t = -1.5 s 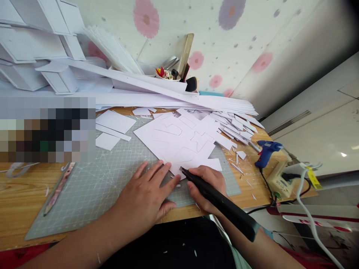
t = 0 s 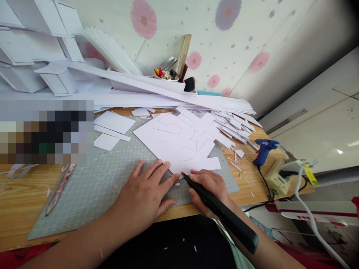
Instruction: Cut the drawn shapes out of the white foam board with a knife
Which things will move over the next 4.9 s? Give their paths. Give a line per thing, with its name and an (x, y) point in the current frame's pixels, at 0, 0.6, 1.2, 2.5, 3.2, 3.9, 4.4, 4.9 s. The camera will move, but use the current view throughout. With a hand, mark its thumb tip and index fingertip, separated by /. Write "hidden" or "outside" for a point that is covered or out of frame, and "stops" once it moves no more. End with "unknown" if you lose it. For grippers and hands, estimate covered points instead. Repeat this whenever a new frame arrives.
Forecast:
black utility knife: (218, 208) (221, 206) (222, 207) (237, 170) (227, 179) (221, 190) (221, 195) (224, 198)
white foam board with drawn shapes: (178, 140) (178, 140) (178, 140) (186, 144) (176, 146) (179, 144) (174, 145) (169, 141)
left hand: (173, 195)/(178, 177) (173, 195)/(179, 176) (174, 200)/(179, 177) (149, 189)/(154, 181) (143, 170)/(136, 167) (146, 166)/(140, 165) (144, 170)/(144, 161) (146, 181)/(148, 181)
right hand: (194, 190)/(189, 182) (196, 192)/(192, 184) (195, 192)/(191, 184) (218, 157)/(218, 154) (199, 164)/(198, 158) (194, 171)/(197, 161) (194, 171)/(198, 163) (199, 175)/(206, 164)

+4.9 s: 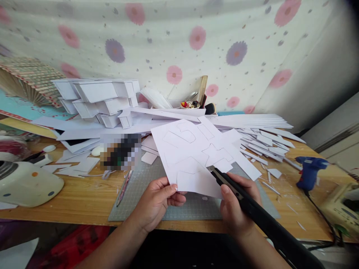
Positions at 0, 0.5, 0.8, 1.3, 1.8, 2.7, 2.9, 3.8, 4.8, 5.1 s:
black utility knife: (251, 209) (262, 216) (273, 215) (279, 182) (244, 203) (228, 167) (214, 151) (206, 163) (209, 167) (210, 168)
white foam board with drawn shapes: (196, 155) (196, 151) (198, 156) (226, 154) (233, 161) (209, 160) stops
left hand: (181, 185)/(182, 187) (184, 190)/(182, 195) (181, 178)/(176, 183) (202, 149)/(198, 155) (201, 166)/(199, 157) (178, 168)/(180, 162) stops
right hand: (224, 185)/(230, 176) (229, 189)/(237, 178) (242, 196)/(244, 184) (248, 166)/(248, 154) (220, 185)/(220, 169) (203, 163)/(200, 154) (195, 153)/(193, 147) (190, 161)/(187, 152) (193, 165)/(188, 158) (194, 165)/(189, 161)

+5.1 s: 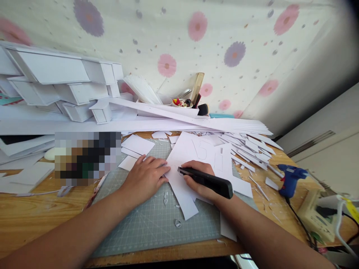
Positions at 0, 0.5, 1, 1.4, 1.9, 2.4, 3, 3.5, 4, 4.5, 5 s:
black utility knife: (205, 180) (207, 180) (225, 161) (223, 161) (220, 161) stops
left hand: (165, 177)/(169, 170) (165, 178)/(170, 170) (164, 177)/(170, 171) (99, 188)/(107, 186) (74, 186)/(78, 173) (77, 183)/(75, 170) (77, 184)/(77, 172) (79, 185)/(81, 171) (78, 182)/(80, 170) (86, 184)/(85, 168) (178, 185)/(178, 171)
right hand: (186, 176)/(181, 171) (189, 179)/(183, 174) (205, 156)/(201, 153) (202, 153)/(199, 150) (200, 154)/(198, 151) stops

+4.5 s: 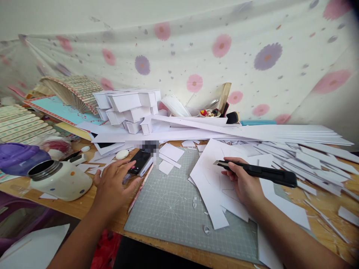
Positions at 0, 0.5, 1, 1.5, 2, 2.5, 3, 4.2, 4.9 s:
black utility knife: (255, 171) (254, 172) (246, 168) (234, 176) (233, 177) (230, 182) (232, 186) (241, 193) (246, 177)
left hand: (139, 176)/(139, 165) (207, 190)/(206, 177) (200, 191)/(203, 179) (199, 192)/(203, 179) (199, 193)/(203, 179) (200, 192)/(202, 180) (200, 194)/(202, 180) (201, 193)/(202, 182) (200, 195)/(207, 180)
right hand: (228, 162)/(226, 159) (228, 162)/(228, 158) (223, 167)/(223, 165) (211, 171)/(210, 165) (210, 173)/(209, 167) (210, 176)/(207, 169) (212, 177)/(208, 171) (217, 184)/(214, 182) (223, 178)/(220, 173)

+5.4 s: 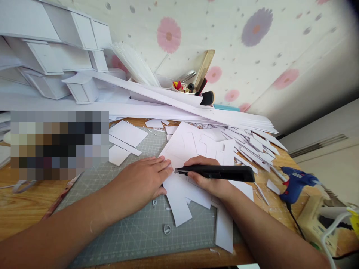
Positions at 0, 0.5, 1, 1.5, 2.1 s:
black utility knife: (214, 172) (215, 175) (218, 177) (222, 178) (226, 177)
right hand: (189, 174)/(185, 167) (190, 176)/(185, 170) (192, 178)/(187, 172) (196, 179)/(190, 174) (199, 182)/(193, 176)

